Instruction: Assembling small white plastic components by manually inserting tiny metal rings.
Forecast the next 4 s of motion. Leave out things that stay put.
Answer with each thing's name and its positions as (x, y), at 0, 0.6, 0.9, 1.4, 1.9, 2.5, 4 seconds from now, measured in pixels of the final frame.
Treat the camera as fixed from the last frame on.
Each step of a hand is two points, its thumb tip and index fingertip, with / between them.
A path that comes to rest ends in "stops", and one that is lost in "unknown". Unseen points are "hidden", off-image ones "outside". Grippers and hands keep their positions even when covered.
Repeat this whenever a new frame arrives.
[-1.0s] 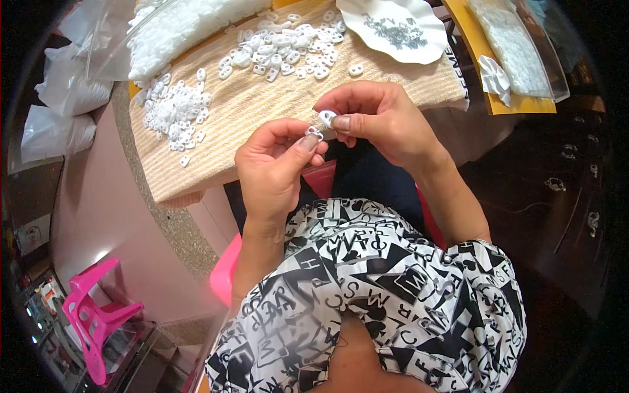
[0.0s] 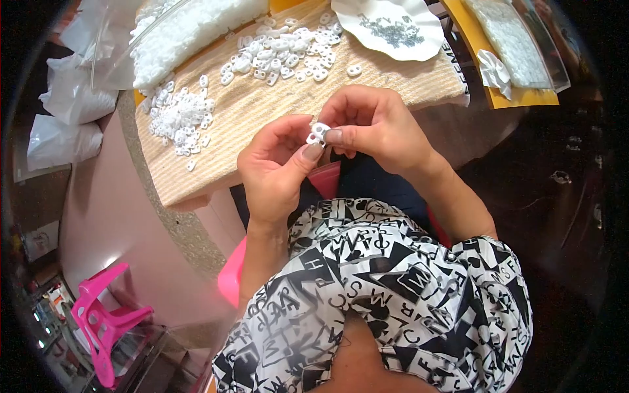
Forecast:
small white plastic insert: (314, 139) (321, 152) (322, 150) (317, 123) hidden hidden hidden
white plastic housing with holes: (321, 131) (326, 145) (325, 144) (320, 119) hidden hidden hidden
left hand: (317, 141)/(311, 121) (328, 156)/(318, 139) (329, 154)/(318, 140) (323, 146)/(310, 110) (285, 131)/(278, 117) (268, 125)/(262, 118) (273, 122)/(268, 114)
right hand: (330, 130)/(322, 121) (331, 145)/(330, 140) (330, 144)/(330, 142) (331, 118)/(323, 110) outside (408, 29)/(407, 27) (392, 15)/(386, 11)

